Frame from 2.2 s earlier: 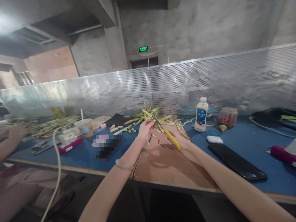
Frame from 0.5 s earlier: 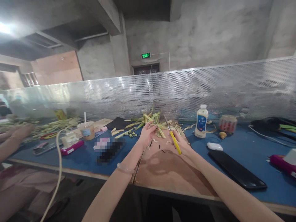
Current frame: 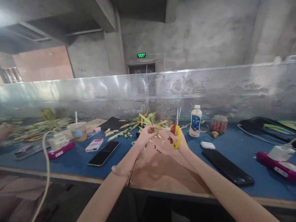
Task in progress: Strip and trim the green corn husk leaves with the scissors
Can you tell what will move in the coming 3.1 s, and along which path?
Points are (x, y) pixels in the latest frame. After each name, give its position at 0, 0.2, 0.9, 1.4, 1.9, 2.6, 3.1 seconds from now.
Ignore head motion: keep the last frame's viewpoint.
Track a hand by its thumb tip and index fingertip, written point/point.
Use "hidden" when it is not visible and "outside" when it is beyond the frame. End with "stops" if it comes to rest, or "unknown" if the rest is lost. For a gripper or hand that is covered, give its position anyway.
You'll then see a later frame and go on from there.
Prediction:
yellow and red handled scissors: (177, 130) (176, 131) (176, 131) (175, 132) (168, 136) (166, 139) (166, 139)
small green corn husk piece: (153, 130) (156, 131) (159, 132) (157, 131) (149, 125) stops
left hand: (159, 133)/(157, 129) (161, 136)/(159, 129) (163, 135)/(163, 128) (161, 134)/(160, 128) (152, 126)/(150, 121) stops

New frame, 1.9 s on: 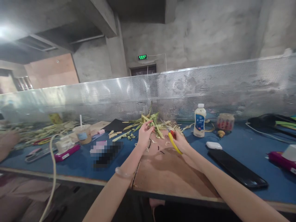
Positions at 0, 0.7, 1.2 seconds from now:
right hand: (168, 137)/(171, 136) (166, 140)/(168, 140) (165, 141)/(168, 142)

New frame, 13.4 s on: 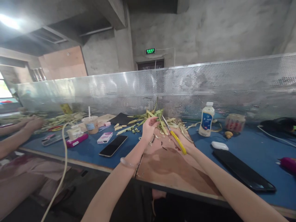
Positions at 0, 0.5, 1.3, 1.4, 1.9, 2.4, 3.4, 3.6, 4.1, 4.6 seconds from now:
yellow and red handled scissors: (173, 134) (175, 132) (173, 131) (173, 131) (173, 131) (173, 131) (179, 126) (186, 132) (192, 139) (192, 139)
small green corn husk piece: (156, 121) (157, 121) (157, 121) (157, 121) (158, 121) (158, 121) (153, 121) (151, 123) (149, 124) (149, 125)
left hand: (159, 123)/(157, 119) (159, 122)/(156, 118) (160, 123)/(158, 119) (161, 123)/(158, 119) (161, 123)/(158, 120) (160, 123)/(157, 120) (156, 120)/(153, 118) (153, 119)/(151, 118) (150, 119)/(147, 119) (150, 120)/(148, 120)
right hand: (168, 136)/(169, 138) (175, 135)/(177, 132) (174, 136)/(176, 132) (174, 136)/(176, 131) (174, 136)/(176, 131) (174, 136)/(176, 132) (180, 130)/(185, 126) (186, 134)/(189, 137) (175, 133)/(171, 133) (159, 129)/(160, 127)

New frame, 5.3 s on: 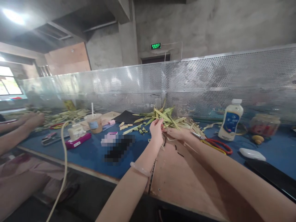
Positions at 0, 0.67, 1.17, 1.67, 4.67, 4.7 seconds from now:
yellow and red handled scissors: (212, 144) (212, 144) (212, 144) (212, 144) (205, 142) (205, 141)
small green corn husk piece: (162, 128) (162, 125) (161, 124) (162, 126) (176, 124) (176, 124)
left hand: (163, 119)/(160, 119) (163, 120)/(160, 121) (163, 120)/(160, 121) (163, 122)/(161, 122) (179, 124)/(175, 122) (178, 124)/(175, 122)
right hand: (166, 132)/(162, 135) (192, 141)/(187, 141) (176, 150)/(171, 144) (170, 164)/(160, 161) (205, 143)/(210, 142) (205, 143)/(210, 142)

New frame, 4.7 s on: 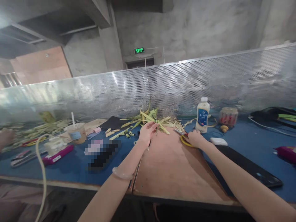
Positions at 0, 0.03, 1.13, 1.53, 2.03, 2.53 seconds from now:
yellow and red handled scissors: (185, 138) (186, 137) (169, 133) stops
left hand: (158, 125)/(156, 124) (158, 125)/(155, 124) (153, 124)/(152, 121) (152, 124)/(150, 122) (151, 123)/(149, 123) (152, 124)/(152, 122)
right hand: (185, 138)/(190, 137) (185, 138)/(190, 137) (169, 136)/(172, 133) stops

